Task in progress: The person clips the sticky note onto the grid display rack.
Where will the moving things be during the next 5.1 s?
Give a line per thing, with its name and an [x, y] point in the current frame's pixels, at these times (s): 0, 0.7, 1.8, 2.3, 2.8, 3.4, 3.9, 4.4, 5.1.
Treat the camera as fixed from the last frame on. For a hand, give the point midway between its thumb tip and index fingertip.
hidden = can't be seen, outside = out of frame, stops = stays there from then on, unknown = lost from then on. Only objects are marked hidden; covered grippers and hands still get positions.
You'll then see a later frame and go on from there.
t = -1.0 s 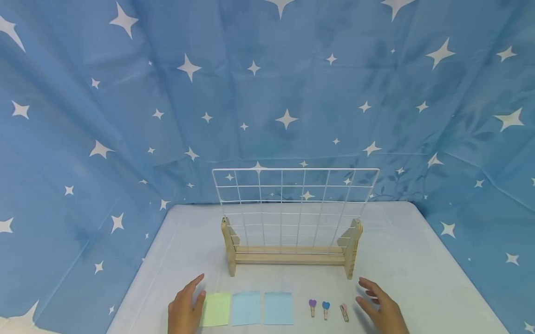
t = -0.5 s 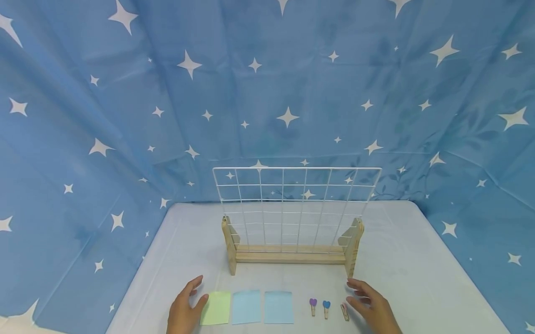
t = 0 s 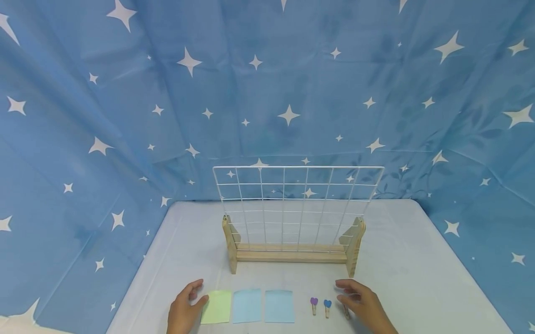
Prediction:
green sticky note: [217, 307] [217, 307] [217, 307] [218, 306] [216, 302] [217, 296] [217, 294] [218, 292] [221, 289]
purple heart clothespin: [314, 305] [314, 305] [314, 305] [314, 305] [316, 296] [317, 288] [317, 283] [317, 277] [317, 269]
left hand: [207, 293] [210, 296] [212, 300] [210, 299] [206, 296] [207, 289] [206, 285] [208, 283] [212, 279]
right hand: [341, 293] [324, 291] [316, 299] [317, 299] [321, 293] [322, 283] [323, 282] [323, 276] [322, 269]

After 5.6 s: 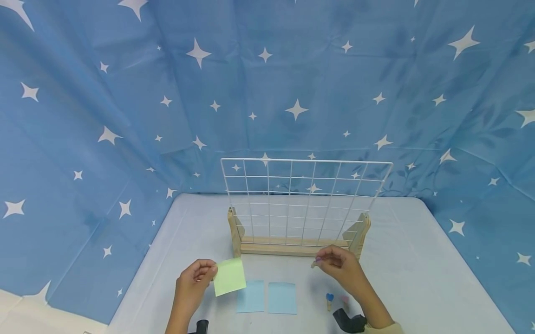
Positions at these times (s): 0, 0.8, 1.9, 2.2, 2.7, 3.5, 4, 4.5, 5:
green sticky note: [229, 276] [230, 273] [233, 265] [233, 263] [236, 258] [238, 253] [240, 248] [239, 241] [242, 237]
purple heart clothespin: [316, 262] [316, 257] [313, 247] [312, 245] [310, 243] [306, 236] [303, 233] [302, 229] [298, 226]
left hand: [220, 267] [219, 262] [223, 254] [224, 252] [227, 246] [229, 242] [232, 237] [230, 230] [233, 226]
right hand: [321, 262] [320, 255] [317, 247] [316, 245] [314, 243] [311, 237] [309, 232] [307, 228] [304, 226]

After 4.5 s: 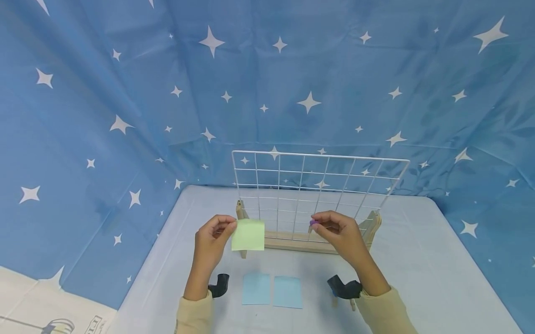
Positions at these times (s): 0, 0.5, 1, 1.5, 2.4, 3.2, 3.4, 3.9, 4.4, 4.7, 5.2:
green sticky note: [248, 235] [252, 231] [255, 228] [258, 225] [261, 216] [265, 208] [265, 206] [264, 201] [267, 196] [267, 193] [266, 187]
purple heart clothespin: [312, 225] [308, 222] [308, 218] [310, 213] [305, 205] [301, 198] [300, 196] [296, 192] [292, 187] [292, 185] [283, 181]
left hand: [239, 224] [243, 220] [245, 216] [248, 212] [251, 203] [256, 196] [256, 194] [255, 189] [257, 184] [257, 181] [257, 176]
right hand: [317, 225] [314, 222] [314, 218] [317, 213] [311, 203] [307, 196] [306, 194] [301, 191] [298, 185] [297, 183] [287, 179]

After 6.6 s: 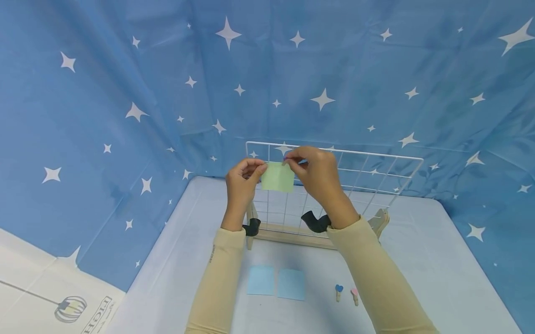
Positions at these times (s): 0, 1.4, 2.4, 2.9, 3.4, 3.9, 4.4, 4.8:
left hand: [269, 164] [269, 167] [265, 189] [262, 201] [261, 212] [262, 220] [264, 229] [264, 234]
right hand: [289, 159] [302, 165] [315, 186] [320, 200] [327, 210] [331, 218] [335, 227] [337, 233]

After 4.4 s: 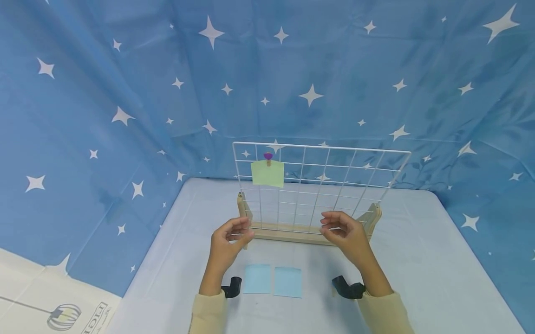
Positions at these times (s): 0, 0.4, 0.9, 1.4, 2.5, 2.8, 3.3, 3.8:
left hand: [255, 228] [255, 234] [256, 240] [257, 246] [255, 254] [255, 256] [252, 259] [250, 262]
right hand: [326, 224] [328, 230] [331, 236] [334, 243] [335, 259] [335, 263] [337, 269] [341, 276]

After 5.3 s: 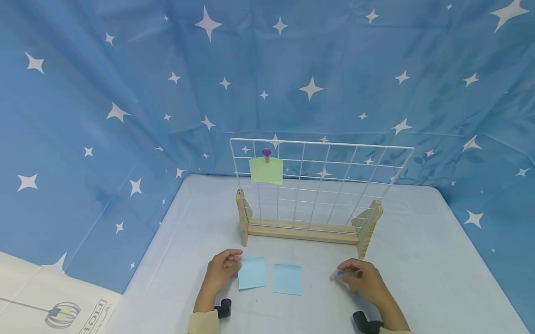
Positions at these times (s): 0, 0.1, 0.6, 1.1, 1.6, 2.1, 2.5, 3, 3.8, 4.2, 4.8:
light blue sticky note: [252, 273] [252, 272] [254, 268] [256, 264] [260, 257] [265, 253] [268, 251] [272, 248] [277, 239] [279, 236] [285, 231]
blue heart clothespin: [337, 274] [338, 272] [344, 263] [348, 255] [347, 249] [348, 244] [348, 242] [348, 238] [347, 232] [347, 231] [348, 227]
left hand: [244, 261] [244, 259] [247, 256] [248, 254] [251, 246] [256, 243] [259, 239] [262, 236] [266, 228] [269, 225] [275, 218]
right hand: [343, 275] [345, 272] [349, 262] [352, 254] [352, 248] [352, 244] [351, 241] [352, 238] [352, 232] [352, 229] [351, 226]

